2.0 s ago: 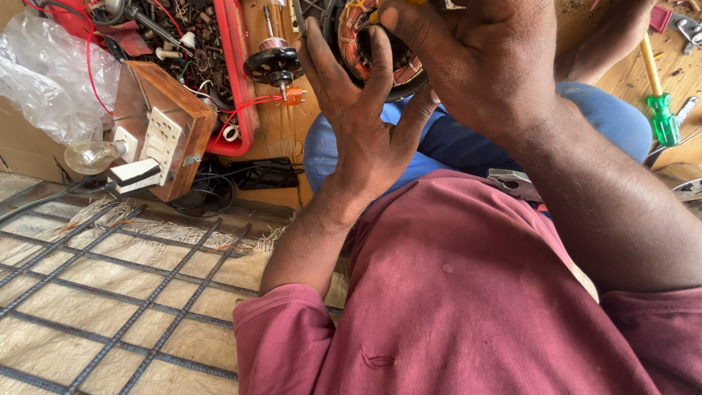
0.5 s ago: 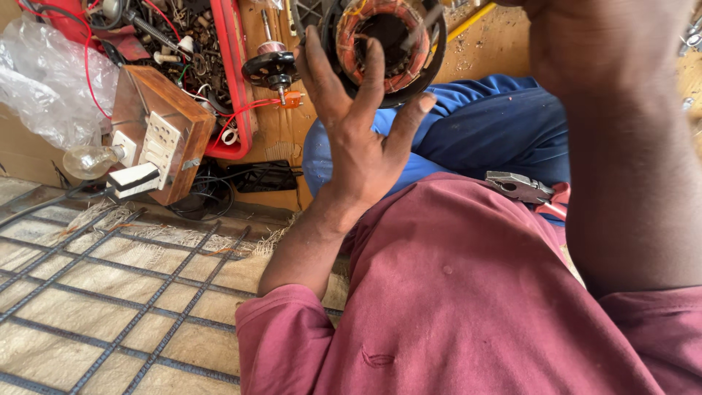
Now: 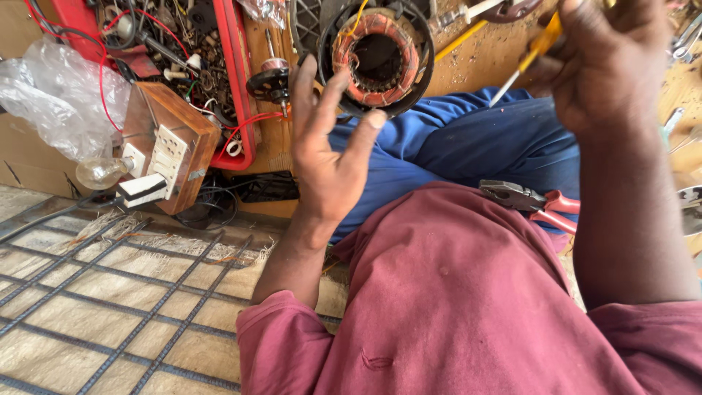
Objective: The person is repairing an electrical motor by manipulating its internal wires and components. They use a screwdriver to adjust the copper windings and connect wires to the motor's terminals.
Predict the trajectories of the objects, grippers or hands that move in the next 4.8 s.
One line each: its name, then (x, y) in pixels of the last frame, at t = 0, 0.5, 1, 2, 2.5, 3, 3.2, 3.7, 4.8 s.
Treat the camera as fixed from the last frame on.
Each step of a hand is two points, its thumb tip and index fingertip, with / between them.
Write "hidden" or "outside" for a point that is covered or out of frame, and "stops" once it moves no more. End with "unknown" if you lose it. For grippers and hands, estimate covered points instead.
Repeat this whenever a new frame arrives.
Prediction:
small yellow screwdriver: (535, 50) (504, 69) (513, 66) (529, 61) (518, 32) (530, 29) (530, 30) (531, 30) (543, 23)
right hand: (574, 10)/outside (530, 20)/outside (520, 35)/outside (556, 36)/(566, 4) (557, 41)/(570, 43) (556, 44)/(565, 52) (555, 45)/(565, 51) (553, 44)/(565, 51) (566, 44)/(577, 49)

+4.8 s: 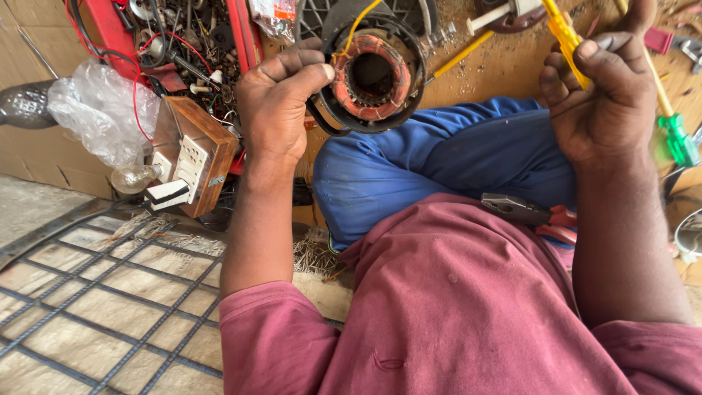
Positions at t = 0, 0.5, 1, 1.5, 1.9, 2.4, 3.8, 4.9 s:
black fan motor with copper windings: (371, 77) (378, 73) (379, 73) (380, 73) (381, 69) stops
small yellow screwdriver: (562, 31) (594, 19) (596, 13) (596, 14) (513, 47) (397, 102) (402, 97) (402, 81)
left hand: (323, 74)/(320, 64) (328, 67)/(318, 51) (364, 77)/(333, 45) (365, 75)/(331, 46) (361, 71)/(334, 44) (361, 70)/(334, 42) (362, 63)/(341, 43) (366, 70)/(341, 42)
right hand: (587, 52)/(600, 57) (605, 27)/(605, 10) (605, 25)/(603, 10) (599, 34)/(603, 18) (523, 97)/(523, 48) (398, 123)/(392, 93) (404, 118)/(399, 90) (409, 98)/(408, 71)

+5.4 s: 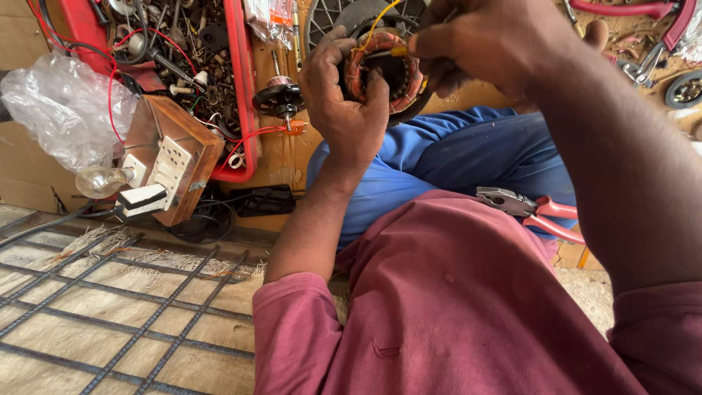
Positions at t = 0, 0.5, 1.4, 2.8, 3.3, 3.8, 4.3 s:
black fan motor with copper windings: (384, 70) (385, 74) (386, 72) (380, 78) (377, 79) (371, 81) (363, 78)
small yellow screwdriver: (400, 52) (401, 50) (400, 51) (430, 84) (424, 99) (408, 117) (399, 119)
left hand: (373, 74)/(353, 44) (374, 75)/(354, 45) (373, 76)/(354, 45) (353, 88)/(346, 51) (345, 67)/(343, 50) (334, 69)/(334, 54) (322, 69)/(325, 58)
right hand: (418, 44)/(424, 56) (425, 46)/(432, 60) (411, 43)/(428, 62) (441, 98)/(445, 87) (440, 114)/(438, 99) (416, 133)/(412, 110) (413, 148)/(400, 128)

